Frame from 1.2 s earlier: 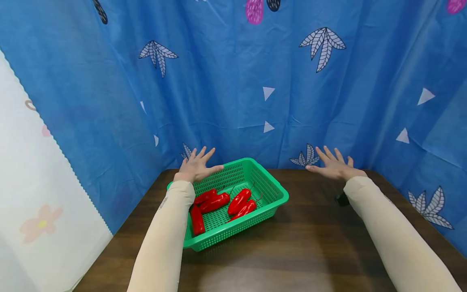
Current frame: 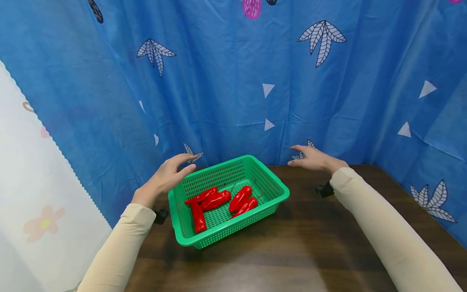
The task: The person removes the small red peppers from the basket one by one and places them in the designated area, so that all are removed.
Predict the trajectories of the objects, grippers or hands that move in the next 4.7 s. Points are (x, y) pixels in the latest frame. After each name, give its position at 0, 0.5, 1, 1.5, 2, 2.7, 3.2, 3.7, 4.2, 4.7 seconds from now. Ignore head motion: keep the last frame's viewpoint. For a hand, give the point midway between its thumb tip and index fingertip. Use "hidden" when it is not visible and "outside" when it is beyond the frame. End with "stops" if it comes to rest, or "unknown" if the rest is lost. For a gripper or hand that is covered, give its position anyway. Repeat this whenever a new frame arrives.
left hand: (195, 162) (179, 173) (174, 185) (176, 195) (175, 199) stops
right hand: (289, 155) (279, 161) (270, 166) (265, 171) (260, 173) (252, 177) (251, 181) (249, 185) (249, 188) (250, 192)

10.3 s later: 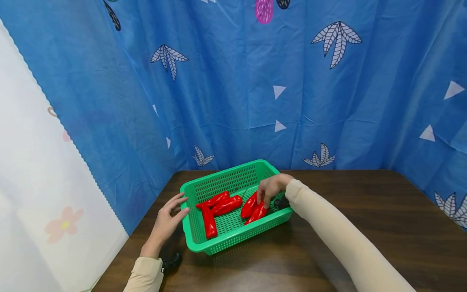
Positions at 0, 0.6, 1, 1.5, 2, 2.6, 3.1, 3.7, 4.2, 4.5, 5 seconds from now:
slender red pepper: (258, 213) (256, 212) (256, 210) (258, 206) (261, 204) (269, 197) (275, 191) (287, 182) (300, 179) (306, 180) (311, 182)
right hand: (261, 209) (263, 205) (264, 203) (267, 199) (271, 199) (278, 192) (285, 186) (299, 180) (313, 178) (319, 180) (324, 182)

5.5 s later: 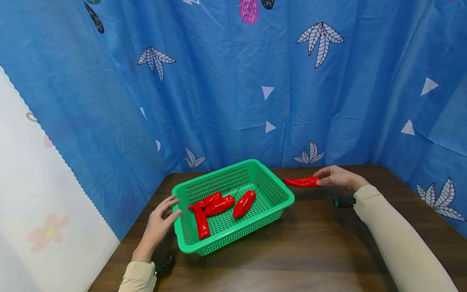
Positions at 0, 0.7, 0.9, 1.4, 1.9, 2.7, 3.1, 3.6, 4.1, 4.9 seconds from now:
slender red pepper: (303, 182) (308, 188) (310, 189) (311, 191) (311, 191) stops
right hand: (316, 182) (322, 188) (323, 189) (324, 191) (325, 191) (325, 190) (326, 190) (328, 187) (323, 178) (302, 172)

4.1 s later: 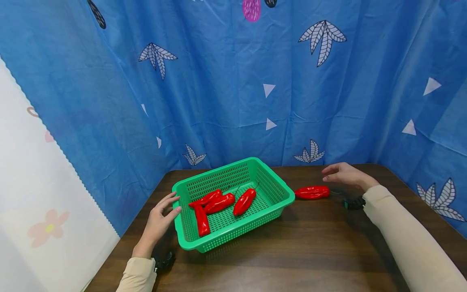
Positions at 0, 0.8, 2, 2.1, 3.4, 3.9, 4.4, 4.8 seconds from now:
right hand: (324, 177) (303, 171) (270, 177) (267, 179) (253, 181) (250, 183) (248, 186) (247, 188)

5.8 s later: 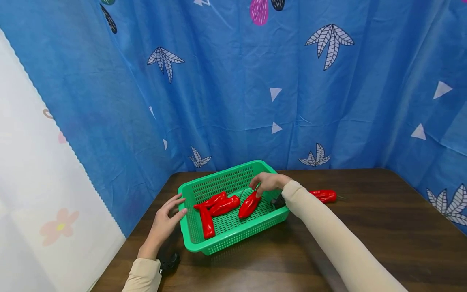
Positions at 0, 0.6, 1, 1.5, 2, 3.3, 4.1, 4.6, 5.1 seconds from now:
right hand: (253, 193) (254, 195) (254, 197) (255, 198) (256, 200) (259, 206) (260, 208) (259, 207) (260, 211)

